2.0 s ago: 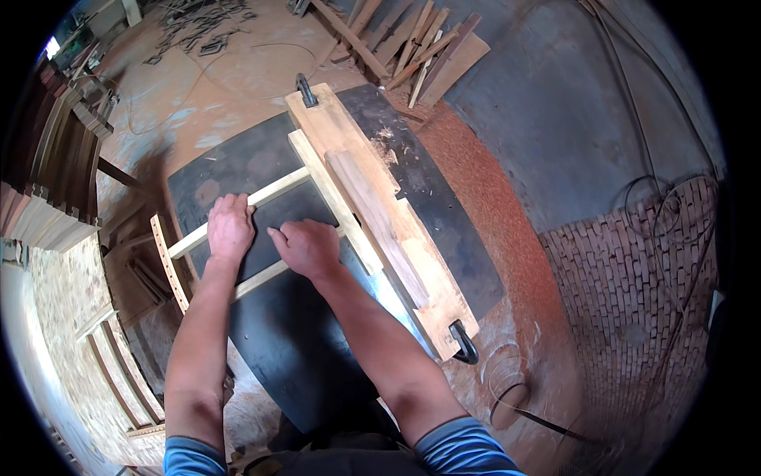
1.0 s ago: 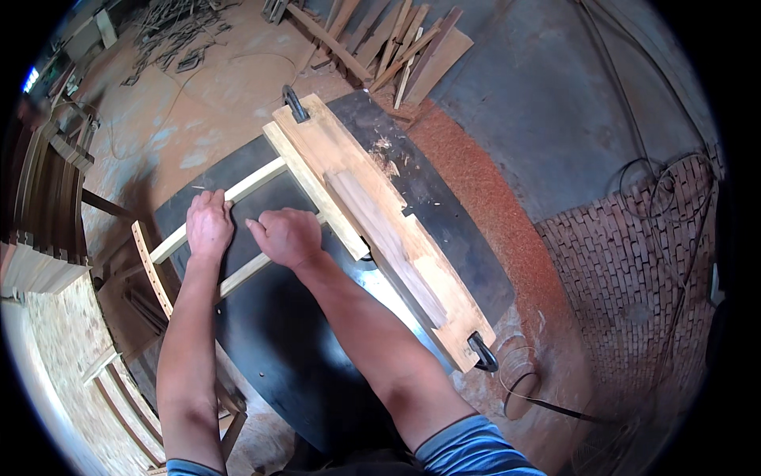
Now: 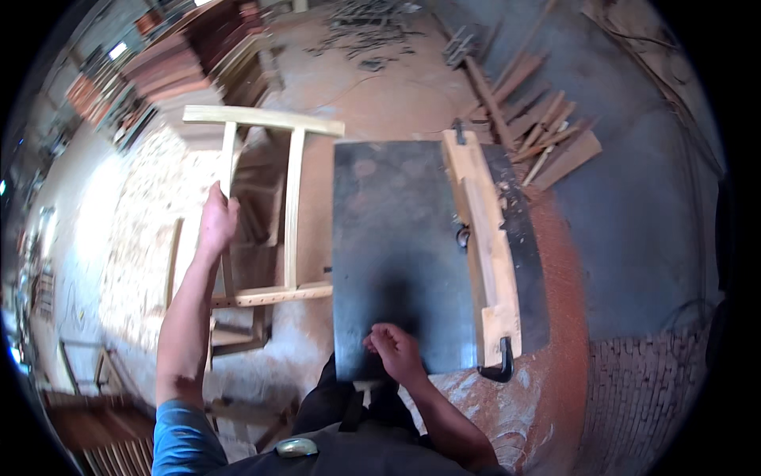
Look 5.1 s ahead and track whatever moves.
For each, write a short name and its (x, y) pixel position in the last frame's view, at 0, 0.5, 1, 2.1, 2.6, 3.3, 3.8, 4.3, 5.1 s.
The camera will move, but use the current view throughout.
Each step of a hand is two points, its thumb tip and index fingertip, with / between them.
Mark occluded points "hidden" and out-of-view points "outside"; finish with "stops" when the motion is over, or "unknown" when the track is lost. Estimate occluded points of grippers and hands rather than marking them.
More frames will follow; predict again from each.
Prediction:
pale wooden chair-back frame: (262, 208) (265, 343) (273, 404) outside hidden hidden hidden hidden hidden
left hand: (232, 201)/(227, 189) (233, 342)/(233, 341) (268, 421)/(262, 420) outside unknown
right hand: (373, 335)/(370, 331) (344, 396)/(332, 379) (371, 381)/(360, 370) (291, 452)/(294, 454) (293, 452)/(300, 455) outside (298, 463)/(308, 468) (281, 462)/(289, 469) (203, 317)/(200, 306)

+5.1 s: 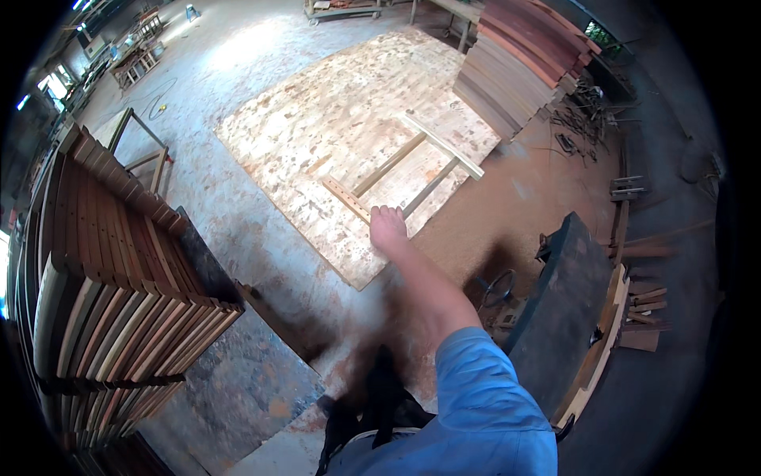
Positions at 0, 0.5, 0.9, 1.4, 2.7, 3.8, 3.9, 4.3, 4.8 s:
pale wooden chair-back frame: (408, 176) (422, 167) (461, 321) (460, 406) (391, 404) (422, 431) (435, 427) (451, 417) (440, 405)
left hand: (244, 453)/(242, 452) (256, 435)/(254, 430) (328, 351)/(325, 325) (409, 393)/(418, 371) (358, 405)/(351, 407) (449, 429)/(443, 413) (472, 424)/(463, 409) (531, 404)/(516, 396) (530, 383)/(525, 390)
right hand: (373, 229)/(376, 216) (420, 200)/(433, 201) (538, 302)/(503, 325) (522, 416)/(511, 412) (424, 388)/(426, 375) (447, 384)/(430, 389) (465, 385)/(447, 388) (484, 378)/(468, 381) (484, 376)/(472, 382)

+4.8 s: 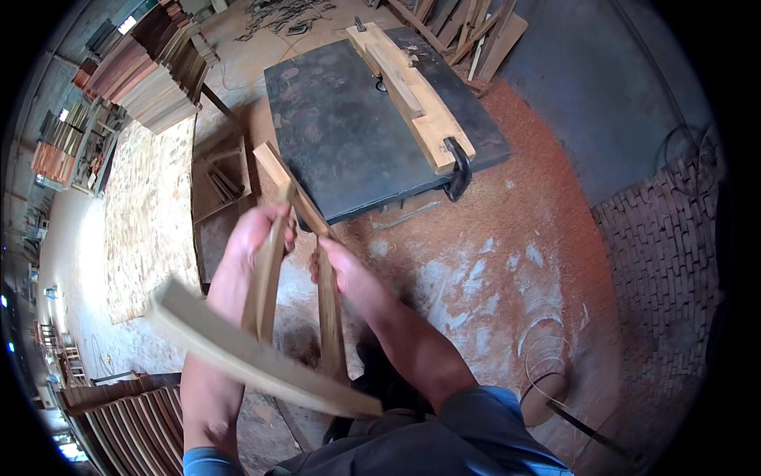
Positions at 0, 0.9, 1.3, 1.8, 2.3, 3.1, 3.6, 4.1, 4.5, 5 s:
pale wooden chair-back frame: (295, 297) (307, 274) (331, 301) (315, 286) (293, 290) (291, 208) (307, 185) (334, 171) stops
left hand: (284, 205)/(286, 213) (302, 184)/(305, 189) (325, 226)/(326, 234) (294, 360)/(299, 326) (283, 353)/(274, 334) (284, 268)/(276, 257) (283, 236)/(281, 226) (325, 216)/(326, 200) (262, 200)/(237, 182) (269, 202)/(274, 212)
right hand: (320, 236)/(312, 252) (331, 225)/(324, 240) (349, 258)/(345, 271) (358, 184)/(353, 190) (316, 196)/(313, 186) (329, 194)/(312, 186) (354, 190)/(372, 177) (358, 181)/(366, 179) (366, 171)/(377, 179) (366, 158)/(379, 168)

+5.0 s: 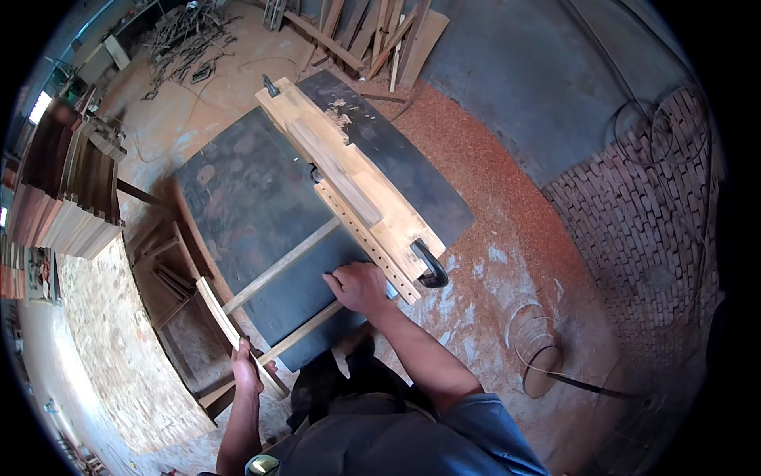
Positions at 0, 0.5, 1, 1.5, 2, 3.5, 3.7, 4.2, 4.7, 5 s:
pale wooden chair-back frame: (300, 289) (288, 280) (283, 270) (274, 259) (266, 248) (241, 208) (239, 203) (235, 195) (231, 185) (225, 176)
left hand: (240, 337)/(247, 341) (232, 330)/(242, 336) (225, 322)/(233, 330) (216, 307)/(225, 316) (207, 295)/(222, 306) (187, 253)/(196, 261) (184, 250)/(195, 257) (180, 241)/(189, 247) (177, 228)/(187, 236) (177, 215)/(185, 229)
right hand: (326, 276)/(343, 283) (318, 265)/(335, 274) (307, 254)/(324, 262) (298, 242)/(315, 249) (289, 228)/(305, 235) (260, 184)/(275, 192) (256, 180)/(271, 188) (250, 173)/(263, 180) (246, 163)/(259, 171) (242, 154)/(254, 161)

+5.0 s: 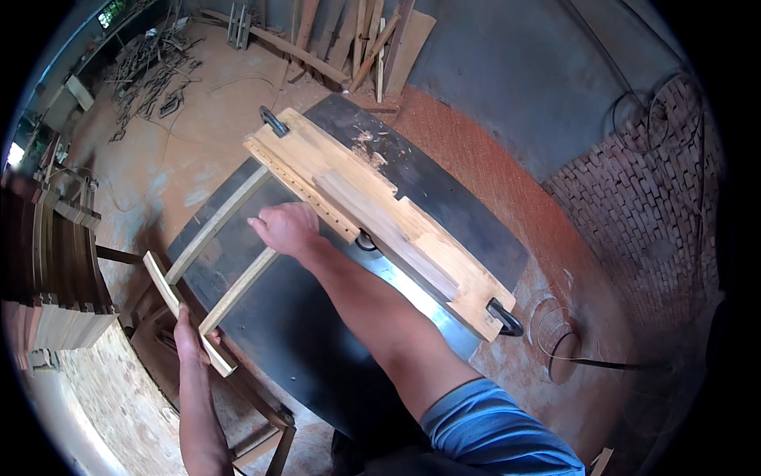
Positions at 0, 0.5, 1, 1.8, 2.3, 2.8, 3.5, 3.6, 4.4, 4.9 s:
pale wooden chair-back frame: (233, 248) (192, 286) (283, 447) (378, 417) (361, 428) (354, 399) (362, 370) (361, 370) (330, 345) (310, 327)
left hand: (182, 302)/(196, 314) (205, 382)/(225, 380) outside/(223, 452) outside outside (299, 446)/(306, 446) (307, 424)/(314, 424) (304, 422)/(312, 423) (271, 400)/(283, 403) (252, 383)/(264, 387)
right hand: (254, 220)/(270, 226) (234, 393)/(227, 363) (367, 454)/(352, 442) (410, 399)/(404, 379) (408, 401)/(404, 382) (416, 399)/(416, 385) (398, 354)/(419, 355) (397, 352)/(418, 353) (362, 324)/(384, 328) (341, 304)/(361, 308)

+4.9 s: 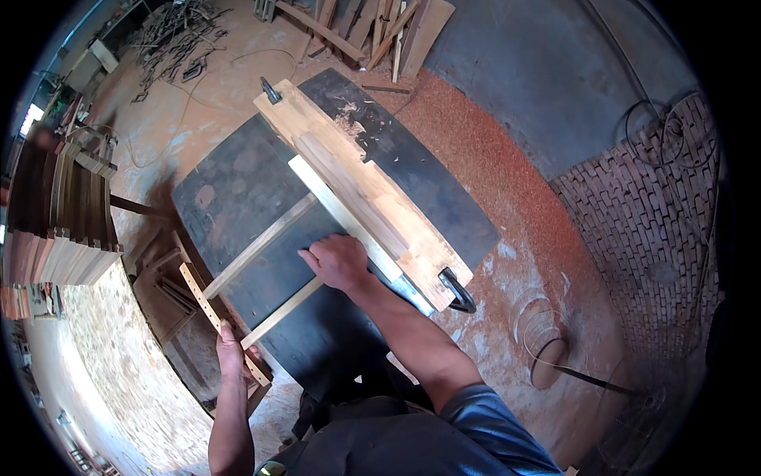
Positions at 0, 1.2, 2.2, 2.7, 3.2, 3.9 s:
pale wooden chair-back frame: (278, 273) (242, 222) (232, 244) (321, 337) (297, 297) (224, 195)
left hand: (222, 318)/(235, 327) (188, 268)/(204, 283) (188, 295)/(200, 305) (269, 380)/(277, 386) (244, 343)/(254, 352) (178, 239)/(192, 253)
right hand: (304, 253)/(322, 259) (261, 200)/(277, 205) (242, 225)/(261, 230) (354, 321)/(372, 328) (324, 274)/(344, 284) (244, 168)/(260, 174)

